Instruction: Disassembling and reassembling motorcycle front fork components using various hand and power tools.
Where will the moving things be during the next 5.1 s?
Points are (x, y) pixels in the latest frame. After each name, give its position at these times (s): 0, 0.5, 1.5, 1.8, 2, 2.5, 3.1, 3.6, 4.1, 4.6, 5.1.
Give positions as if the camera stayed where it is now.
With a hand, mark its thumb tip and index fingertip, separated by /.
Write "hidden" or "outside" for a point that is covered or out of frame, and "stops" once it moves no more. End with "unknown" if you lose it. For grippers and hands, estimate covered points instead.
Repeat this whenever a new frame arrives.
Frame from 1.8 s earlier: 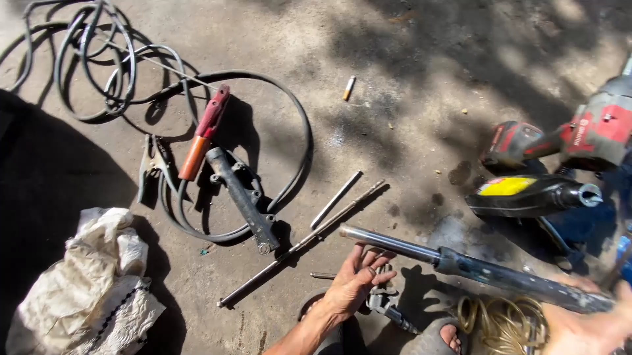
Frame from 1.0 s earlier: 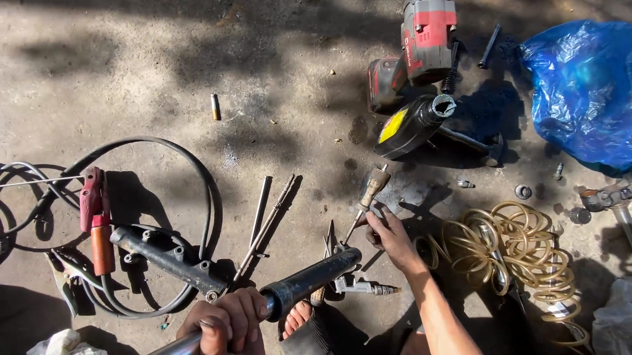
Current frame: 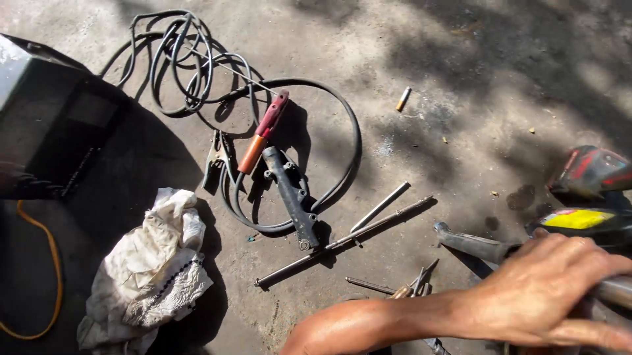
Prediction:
fork leg with chrome tube and grey slider: (523, 258) outside outside outside outside (489, 284) (495, 294) (489, 301) (517, 306) (522, 297) (539, 299)
long screwdriver with pale wooden handle: (519, 277) (560, 282) stops
claw hammer: outside outside outside (528, 320) (430, 258) (445, 284) (442, 301) (448, 293) outside (482, 276) (389, 235)
left hand: (612, 324)/(615, 274) (374, 244)/(383, 234) outside/(625, 353) (511, 336)/(504, 322) (422, 280)/(421, 267) (432, 310)/(429, 308) (439, 328)/(422, 325) (421, 301)/(413, 305) (379, 341)/(382, 344) (447, 307)/(441, 307) (400, 316)/(406, 309)
right hand: (574, 316)/(568, 311) outside outside outside (600, 348)/outside (474, 282)/(482, 300) (488, 294)/(508, 314) (484, 296)/(497, 313) (498, 291)/(516, 317) (501, 295)/(516, 317) (507, 297)/(521, 323)

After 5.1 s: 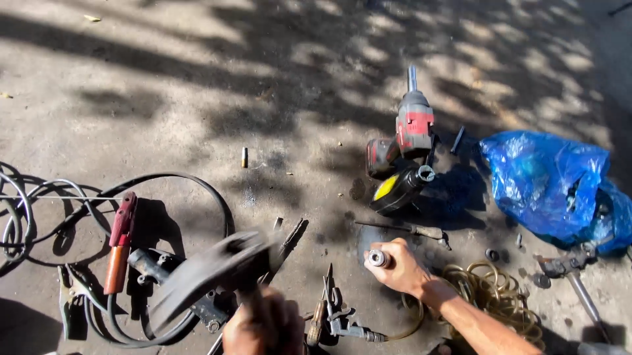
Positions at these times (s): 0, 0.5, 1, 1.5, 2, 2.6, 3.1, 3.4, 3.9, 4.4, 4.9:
fork leg with chrome tube and grey slider: (379, 259) (376, 263) (377, 268) (373, 271) (411, 253) (400, 258) (424, 257) (400, 265) (397, 279) (445, 258) (465, 274)
claw hammer: (232, 276) (283, 316) (336, 274) (164, 334) (293, 298) (303, 297) (303, 297) (303, 297) (303, 297) (303, 297) (324, 276)
long thin hex key: (276, 229) (276, 229) (276, 229) (276, 229) (276, 229) (267, 240) (301, 245) (423, 286) (401, 261) (280, 238) (304, 226)
left hand: (265, 333)/(274, 325) (312, 318)/(303, 305) (324, 314)/(320, 303) (287, 331)/(280, 353) (294, 317)/(281, 320) (263, 268)/(254, 271) (273, 304)/(278, 278) (270, 321)/(296, 325) (310, 272)/(330, 272) (267, 249)/(272, 241) (321, 298)/(317, 300)
right hand: (364, 271)/(379, 283) (368, 267)/(374, 276) (365, 268)/(380, 275) (357, 276)/(375, 287) (390, 246)/(416, 261) (401, 242)/(419, 270) (394, 249)/(424, 268) (373, 261)/(405, 278) (374, 283)/(396, 290) (434, 239)/(453, 267) (508, 266)/(518, 288)

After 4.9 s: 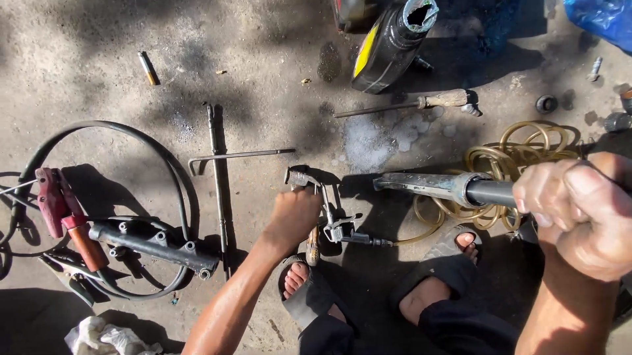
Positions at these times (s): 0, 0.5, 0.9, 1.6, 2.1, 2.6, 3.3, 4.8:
fork leg with chrome tube and grey slider: (484, 191) (466, 189) (407, 242) (403, 283) (377, 289) (349, 216) (345, 171) (362, 268)
claw hammer: (299, 192) (283, 212) stops
thick hex key: (294, 247) (283, 264) (267, 289) (347, 326) (318, 335) (294, 250) (268, 219) (287, 270)
left hand: (309, 206)/(306, 209) (298, 242)/(295, 245) (232, 326)/(244, 290) (270, 332)/(297, 317) (262, 348)/(275, 318) (273, 291)/(250, 291) (219, 284)/(215, 225) (238, 290)/(256, 235)
right hand: (574, 174)/(587, 214) (519, 164)/(547, 204) (359, 255)/(409, 252) (381, 312)/(386, 311) (343, 318)/(386, 301) (322, 223)/(346, 237) (318, 173)/(318, 175) (311, 260)/(346, 255)

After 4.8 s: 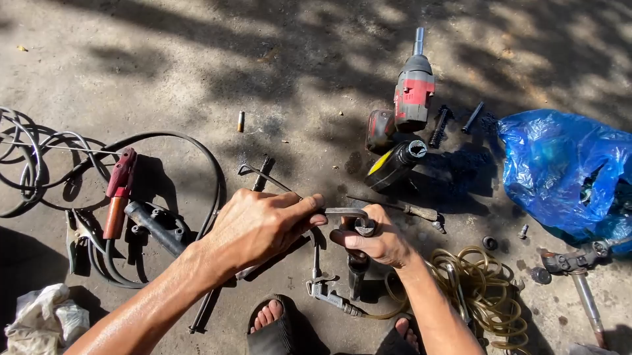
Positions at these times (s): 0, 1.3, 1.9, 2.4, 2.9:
fork leg with chrome tube and grey slider: (358, 251) (354, 248) (329, 265) (349, 264) (393, 231)
thick hex key: (336, 211) (327, 204) (301, 243) hidden hidden
left hand: (305, 216)/(326, 192) (309, 206)/(306, 203) (299, 230)/(309, 213) unknown
right hand: (331, 235)/(350, 243) (368, 217)/(336, 215) (301, 259)/(324, 275) (292, 233)/(278, 217) (361, 209)/(375, 231)

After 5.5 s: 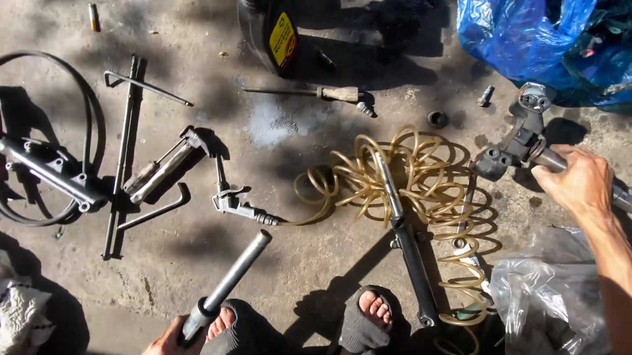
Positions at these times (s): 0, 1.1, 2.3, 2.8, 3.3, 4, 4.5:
fork leg with chrome tube and grey slider: (209, 304) (177, 327) (190, 316) (206, 301) (183, 313) (193, 316) (196, 312)
steering stem with triple clamp: (533, 146) (296, 271) (288, 263) stops
long metal coil spring: hidden hidden hidden outside (590, 173) (519, 161) (519, 161)
left hand: (207, 324)/(196, 328) (171, 339)/(171, 322) (183, 321)/(185, 299) (203, 290)/(205, 268) (188, 322)/(183, 299) (197, 322)/(191, 303) (198, 319)/(192, 299)
right hand: (541, 166)/(550, 158) (318, 276)/(315, 266) outside outside unknown

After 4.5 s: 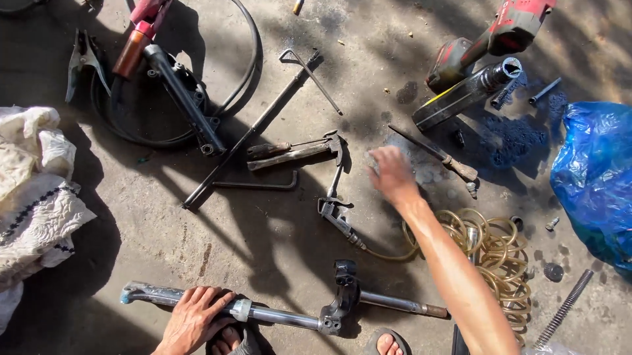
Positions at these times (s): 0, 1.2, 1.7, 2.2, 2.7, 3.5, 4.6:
fork leg with chrome tube and grey slider: (232, 309) (225, 307) (224, 316) (226, 313) (221, 315) (215, 315) (212, 322)
screwdriver with amber handle: (275, 149) (401, 240) (369, 273) (365, 276) (358, 282) (369, 299) (365, 292)
left hand: (231, 318)/(234, 293) (232, 319)/(233, 296) (223, 334)/(237, 307) (227, 331)/(244, 298) (226, 328)/(238, 305) (235, 321)/(233, 318) (240, 337)/(229, 322)
right hand: (365, 168)/(371, 155) (413, 236)/(422, 214) (376, 288)/(381, 268) (370, 290)/(377, 275) (370, 296)/(384, 290) (393, 307)/(396, 302) (392, 300)/(397, 298)

